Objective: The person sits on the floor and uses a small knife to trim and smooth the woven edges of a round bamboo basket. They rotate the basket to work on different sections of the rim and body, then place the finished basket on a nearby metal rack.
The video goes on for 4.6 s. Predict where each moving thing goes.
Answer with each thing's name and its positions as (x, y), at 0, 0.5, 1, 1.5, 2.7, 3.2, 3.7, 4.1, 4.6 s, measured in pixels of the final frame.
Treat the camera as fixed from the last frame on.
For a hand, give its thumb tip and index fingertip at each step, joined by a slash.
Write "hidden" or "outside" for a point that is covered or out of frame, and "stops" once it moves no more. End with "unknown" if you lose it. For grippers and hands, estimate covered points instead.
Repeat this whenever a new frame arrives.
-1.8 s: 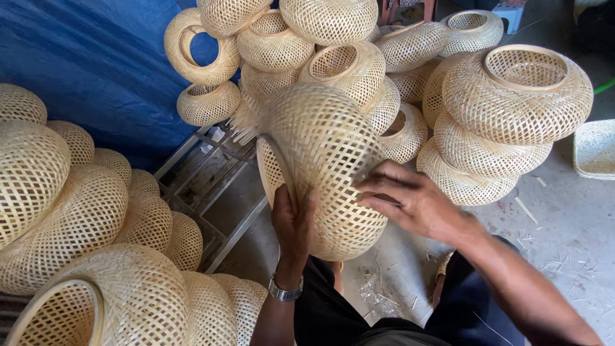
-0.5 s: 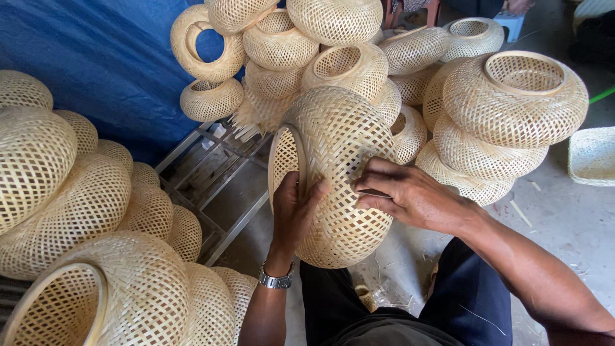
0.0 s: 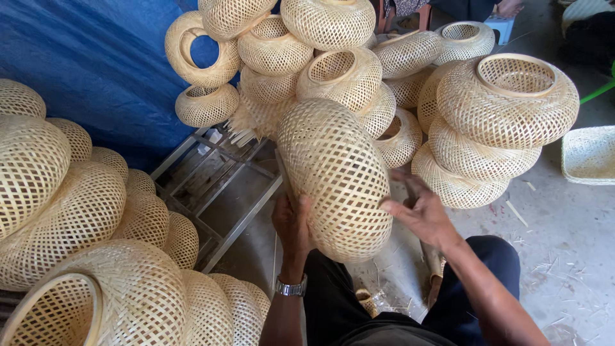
round woven bamboo basket: (334, 179) (320, 179) (324, 165) (350, 180) (358, 196) (340, 180) (316, 197) (318, 216) (324, 214)
small knife with wooden handle: (423, 229) (419, 229) (414, 222) (435, 210) (437, 208) (436, 228) (428, 241) (422, 251) (415, 263)
left hand: (303, 197)/(301, 188) (295, 193)/(295, 182) (316, 201)/(310, 186) (315, 193)/(319, 181) (327, 188)/(334, 180) (323, 198)/(322, 187) (334, 235)/(327, 231) (253, 218)/(284, 211) (300, 191)/(303, 180)
right hand: (383, 205)/(385, 185) (376, 213)/(384, 176) (365, 204)/(364, 192) (391, 203)/(383, 186) (400, 227)/(387, 197) (393, 206)/(399, 185) (352, 239)/(376, 175) (350, 260)/(372, 198) (373, 243)/(381, 210)

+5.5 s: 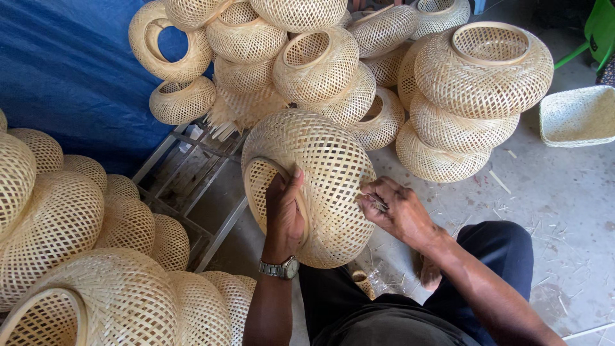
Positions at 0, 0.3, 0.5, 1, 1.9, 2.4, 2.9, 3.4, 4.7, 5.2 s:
round woven bamboo basket: (309, 187) (312, 182) (312, 178) (310, 171) (317, 174) (313, 169) (310, 167) (318, 173) (311, 179) (321, 215)
small knife with wooden handle: (399, 223) (409, 234) (423, 262) (421, 240) (404, 211) (408, 201) (401, 212) (404, 203) (410, 212) (406, 240)
left hand: (298, 171)/(297, 159) (293, 173)/(293, 160) (289, 175)/(287, 161) (298, 184)/(294, 162) (305, 205)/(303, 176) (304, 206)/(300, 176) (312, 210)/(303, 177) (308, 210)/(308, 178) (327, 225)/(319, 195) (304, 232)/(308, 213)
right hand: (361, 204)/(366, 192) (382, 207)/(381, 200) (403, 220)/(397, 221) (403, 205)/(389, 206) (353, 207)/(353, 194) (366, 199)/(361, 184) (353, 211)/(355, 196) (357, 224)/(347, 199) (367, 204)/(372, 148) (360, 242)/(374, 177)

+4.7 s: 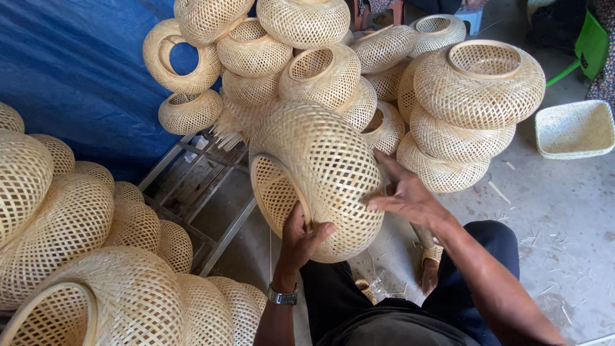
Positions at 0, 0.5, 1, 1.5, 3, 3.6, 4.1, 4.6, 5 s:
round woven bamboo basket: (317, 180) (324, 216) (331, 204) (319, 151) (297, 163) (312, 169) (308, 173) (308, 173) (295, 177)
small knife with wooden handle: (411, 213) (406, 243) (417, 258) (429, 266) (435, 190) (439, 194) (438, 196) (438, 187) (418, 205)
left hand: (331, 224)/(324, 195) (308, 232)/(311, 214) (310, 170)/(314, 166) (343, 165)/(345, 167) (363, 190)/(358, 176) (366, 190)/(364, 181) (364, 195)/(359, 181) (363, 200)/(359, 186) (355, 200)/(351, 188)
right hand: (370, 204)/(376, 152) (362, 243)/(377, 181) (388, 242)/(405, 201) (422, 233)/(411, 235) (374, 189)/(361, 157) (383, 190)/(367, 155) (386, 187)/(358, 166) (409, 150)/(414, 121) (368, 203)/(366, 163)

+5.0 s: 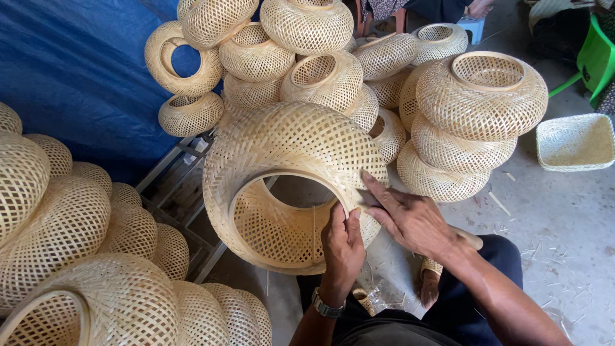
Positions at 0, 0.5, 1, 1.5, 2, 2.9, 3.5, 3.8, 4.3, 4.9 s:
round woven bamboo basket: (295, 187) (297, 190) (294, 188) (294, 192) (297, 191) (303, 197) (323, 229) (329, 225) (343, 188) (336, 185)
small knife with wooden handle: (421, 218) (426, 216) (423, 218) (424, 220) (426, 217) (428, 199) (424, 244) (429, 254) (444, 235) (437, 225)
left hand: (356, 212)/(352, 199) (353, 212)/(350, 198) (357, 214)/(353, 201) (357, 215)/(353, 203) (355, 212)/(352, 201) (358, 222)/(354, 214) (356, 264)/(352, 252) (306, 210)/(317, 196) (333, 180)/(328, 164) (335, 176)/(331, 169)
right hand: (370, 215)/(368, 174) (373, 212)/(350, 191) (364, 213)/(359, 171) (365, 211)/(352, 183) (370, 214)/(359, 176) (393, 158)/(405, 133) (376, 231)/(381, 189) (384, 233)/(391, 192) (405, 215)/(401, 204) (388, 212)/(392, 193)

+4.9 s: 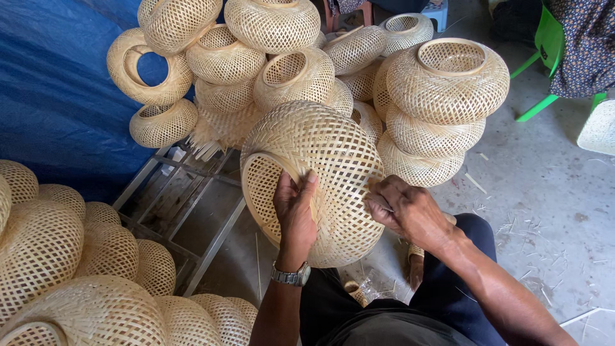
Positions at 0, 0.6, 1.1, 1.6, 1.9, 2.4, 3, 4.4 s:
round woven bamboo basket: (313, 184) (318, 173) (315, 171) (328, 186) (326, 187) (300, 167) (289, 158) (314, 175)
small knife with wooden handle: (415, 213) (424, 217) (417, 209) (408, 198) (407, 203) (413, 265) (407, 227) (422, 210)
left hand: (312, 175)/(307, 168) (299, 169)/(299, 157) (298, 172)/(292, 156) (307, 175)/(308, 163) (310, 177)/(310, 163) (328, 188)/(310, 161) (338, 205)/(321, 177) (290, 206)/(288, 185)
right hand: (367, 206)/(369, 186) (394, 196)/(393, 186) (377, 198)/(372, 185) (364, 229)/(348, 201) (363, 231)/(350, 205) (397, 220)/(385, 223) (408, 183)/(382, 188) (396, 171)/(382, 161)

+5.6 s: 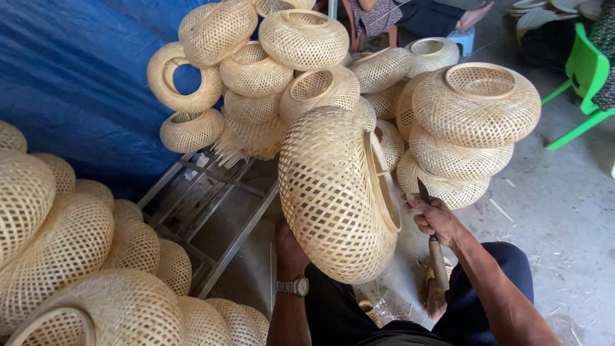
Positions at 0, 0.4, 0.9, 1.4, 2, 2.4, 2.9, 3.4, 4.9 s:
round woven bamboo basket: (338, 194) (342, 199) (367, 181) (365, 193) (339, 229) (347, 214) (351, 225) (307, 214) (293, 239)
small knife with wooden handle: (432, 235) (419, 254) (441, 237) (440, 247) (418, 259) (421, 257) (429, 256) (426, 294) (390, 251)
left hand: (284, 217)/(299, 201) (286, 222)/(298, 208) (337, 245)/(279, 205) (330, 251)/(288, 220) (304, 279)/(283, 257) (309, 269)/(280, 250) (376, 230)/(361, 209) (285, 194)/(291, 180) (323, 235)/(318, 225)
right hand: (414, 199)/(407, 201) (398, 207)/(389, 219) (427, 195)/(432, 182) (423, 210)/(444, 191) (388, 235)/(417, 209) (400, 233)/(430, 206) (412, 226)/(440, 203) (418, 253)/(409, 256) (357, 241)/(354, 207)

